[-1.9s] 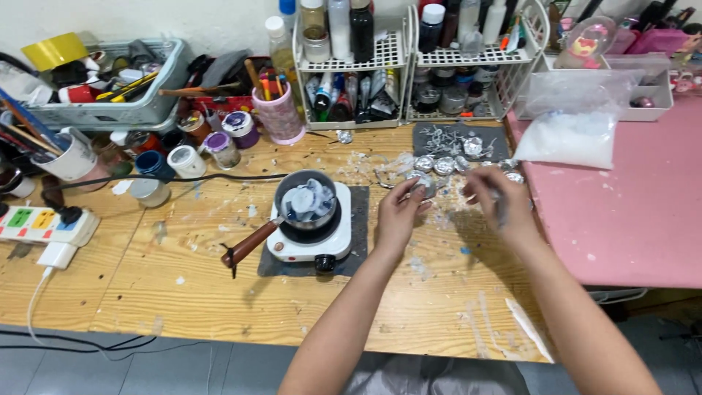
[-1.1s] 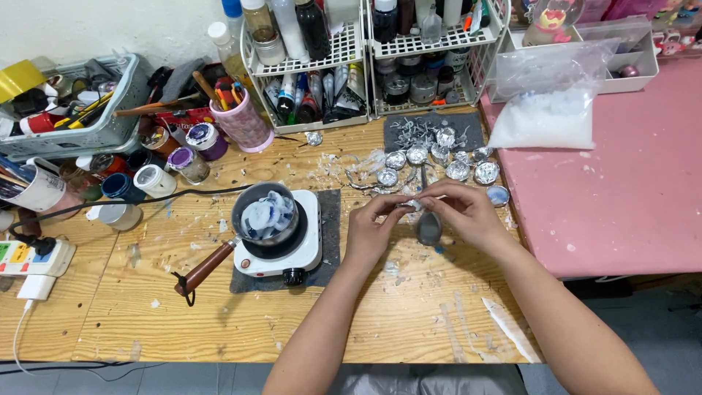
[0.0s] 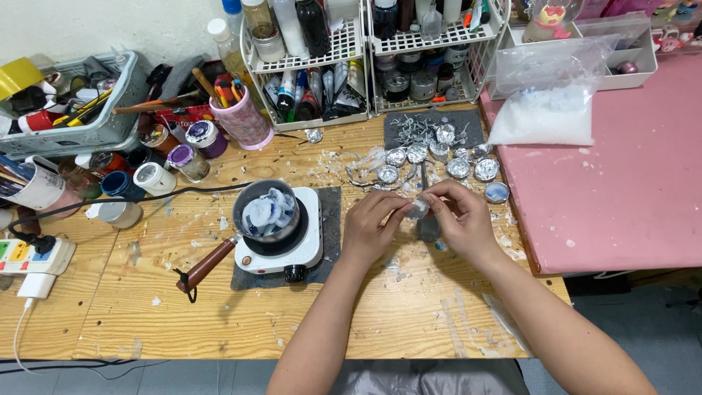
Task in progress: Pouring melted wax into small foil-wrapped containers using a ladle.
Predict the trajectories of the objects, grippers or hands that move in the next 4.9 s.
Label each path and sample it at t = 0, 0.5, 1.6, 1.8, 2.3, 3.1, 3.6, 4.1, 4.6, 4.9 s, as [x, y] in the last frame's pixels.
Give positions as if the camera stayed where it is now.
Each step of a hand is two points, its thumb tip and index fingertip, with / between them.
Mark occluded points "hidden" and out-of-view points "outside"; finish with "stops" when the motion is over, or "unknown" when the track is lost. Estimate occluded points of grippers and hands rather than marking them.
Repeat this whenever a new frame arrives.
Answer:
pale blue-white wax disc: [418, 207] [415, 209] [418, 203] [420, 203] [409, 200] [415, 208] [419, 202] [398, 192] [375, 187] [376, 188]
crumpled foil wrapper: [418, 207] [415, 209] [418, 203] [420, 203] [409, 200] [415, 208] [419, 202] [401, 193] [377, 188] [378, 189]
thin foil strip: hidden hidden hidden hidden hidden hidden [431, 196] [424, 197] [402, 205] [397, 212]
left hand: [411, 210]/[406, 204] [406, 205]/[403, 206] [411, 208]/[410, 197] [411, 208]/[411, 198] [403, 206]/[399, 197] [407, 210]/[408, 203] [409, 205]/[410, 199] [396, 194]/[396, 192] [371, 189]/[375, 186] [371, 189]/[376, 187]
right hand: [427, 200]/[423, 198] [426, 202]/[420, 200] [437, 192]/[431, 191] [439, 191]/[431, 193] [432, 195]/[420, 192] [431, 204]/[426, 201] [445, 190]/[437, 192] [444, 187]/[437, 189] [420, 209]/[420, 212] [411, 225]/[411, 225]

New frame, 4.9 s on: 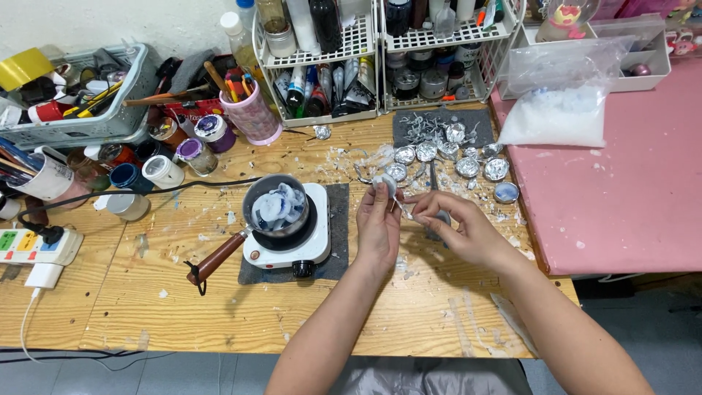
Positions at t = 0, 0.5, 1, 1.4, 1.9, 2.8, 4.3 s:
pale blue-white wax disc: [384, 185] [382, 179] [413, 195] [425, 195] [423, 197] [429, 207] [427, 216]
crumpled foil wrapper: [386, 187] [384, 181] [413, 197] [424, 198] [422, 199] [427, 208] [425, 217]
thin foil strip: [406, 210] [440, 194] hidden hidden hidden hidden hidden
left hand: [379, 187]/[384, 185] [380, 181]/[386, 179] [411, 199]/[406, 188] [412, 199]/[415, 195] [413, 200]/[413, 195] [416, 208]/[415, 204] [418, 215]/[414, 225]
right hand: [420, 223]/[419, 223] [450, 196]/[448, 197] [435, 197]/[434, 178] [434, 203]/[432, 191] [433, 205]/[430, 193] [432, 216]/[426, 203] [435, 216]/[425, 211]

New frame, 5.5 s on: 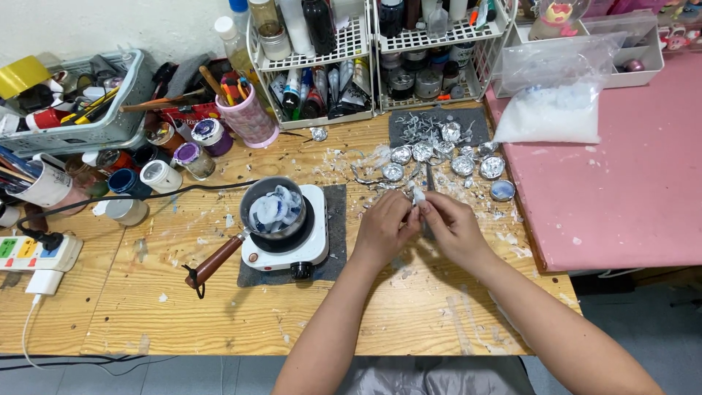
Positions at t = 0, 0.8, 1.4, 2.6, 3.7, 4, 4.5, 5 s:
pale blue-white wax disc: [418, 196] [416, 196] [418, 197] [419, 189] [441, 172] [364, 202] [285, 200] hidden
left hand: [420, 210]/[409, 214] [415, 209]/[403, 215] [418, 210]/[406, 215] [408, 199]/[405, 201] [414, 209]/[409, 197] [422, 219]/[414, 194] [415, 200]/[403, 183] [404, 203]/[399, 190]
right hand: [423, 209]/[416, 199] [421, 208]/[419, 207] [420, 209]/[421, 208] [425, 201]/[422, 201] [454, 183]/[454, 177] [382, 201]/[380, 191] [302, 180]/[303, 171] [503, 154]/[508, 149]

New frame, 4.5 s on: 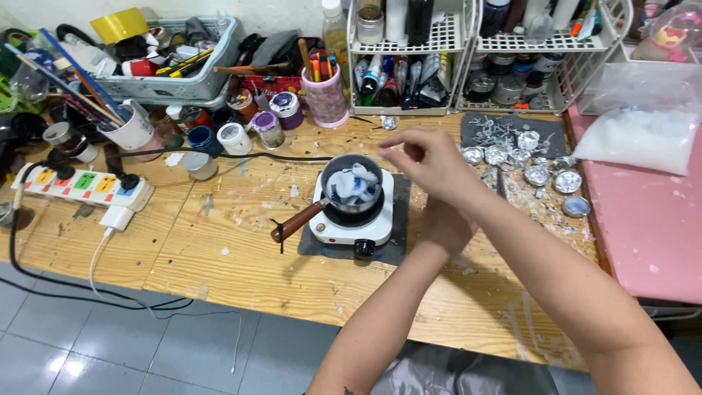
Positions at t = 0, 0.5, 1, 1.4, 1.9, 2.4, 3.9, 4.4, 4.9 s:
metal spoon: [501, 189] [501, 189] [501, 189] [501, 189] [501, 189] [511, 203] [597, 154] [592, 160] [572, 162]
blue wax disc in foil cup: [576, 206] [576, 206] [559, 210] [531, 211] [480, 199] [465, 193] [473, 188] [476, 187] [470, 182]
left hand: [478, 199]/[467, 181] [467, 200]/[462, 187] [473, 208]/[469, 201] [481, 216]/[481, 208] [461, 192]/[479, 209] [447, 182]/[476, 187] [456, 183]/[473, 185] [469, 188]/[470, 178] [456, 179]/[462, 165]
right hand: [382, 156]/[383, 149] [579, 168]/[584, 164] [556, 225]/[571, 209] [529, 228]/[544, 209] [487, 211]/[483, 187] [497, 215]/[486, 195] [555, 160]/[546, 166] [538, 167]/[519, 178] [532, 172]/[522, 195]

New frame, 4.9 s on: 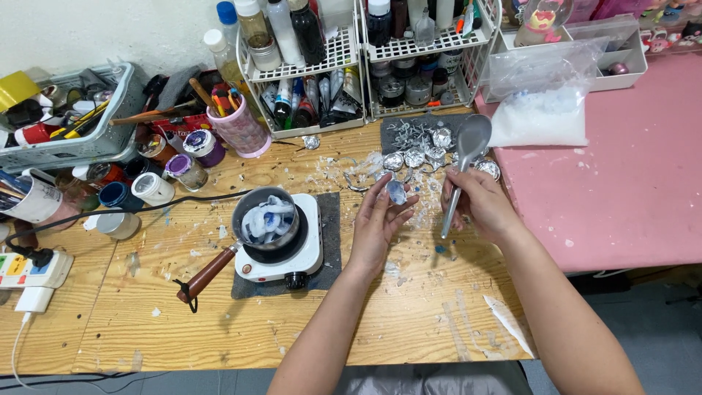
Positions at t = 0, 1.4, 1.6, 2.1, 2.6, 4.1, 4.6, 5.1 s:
metal spoon: [462, 170] [430, 224] [423, 229] [414, 232] [421, 225] [429, 211] [435, 197] [444, 192]
blue wax disc in foil cup: [396, 192] [382, 194] [379, 195] stops
left hand: [383, 191]/[389, 175] [375, 196]/[381, 178] [373, 194]/[379, 183] [368, 194]/[374, 181] [372, 195]/[379, 181] [362, 191]/[376, 176] [364, 191]/[380, 186] [366, 188]/[384, 183]
right hand: [454, 170]/[449, 194] [407, 210]/[404, 201] [400, 213]/[399, 206] [404, 221]/[395, 205] [402, 212]/[402, 204] [407, 201]/[407, 201] [416, 190]/[416, 195] [425, 183]/[424, 189]

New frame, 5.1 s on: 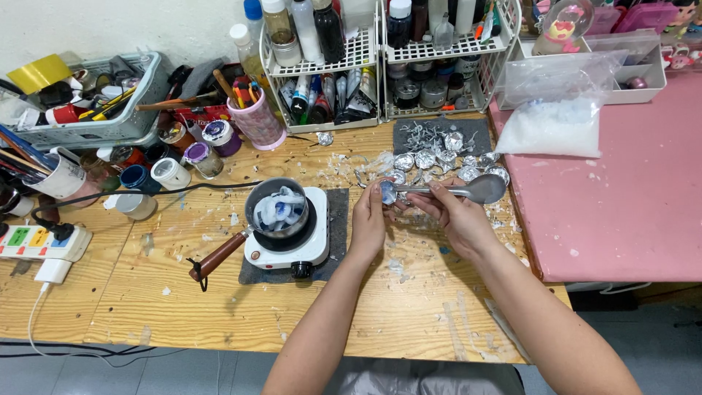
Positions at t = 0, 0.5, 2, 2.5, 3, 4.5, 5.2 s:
metal spoon: [455, 191] [452, 209] [448, 195] [451, 190] [456, 187] [456, 191] [451, 211]
blue wax disc in foil cup: [387, 193] [393, 190] [388, 208] [388, 207] [387, 204] [389, 209] [398, 192]
left hand: [378, 184]/[396, 181] [380, 184]/[395, 176] [374, 189]/[398, 203] [374, 189]/[398, 201] [371, 187]/[397, 198] [374, 187]/[400, 204] [385, 185]/[398, 172]
right hand: [436, 183]/[435, 189] [424, 200]/[423, 199] [423, 195]/[426, 201] [429, 186]/[433, 191] [435, 183]/[434, 188] [434, 189]/[433, 193] [425, 201]/[422, 194]

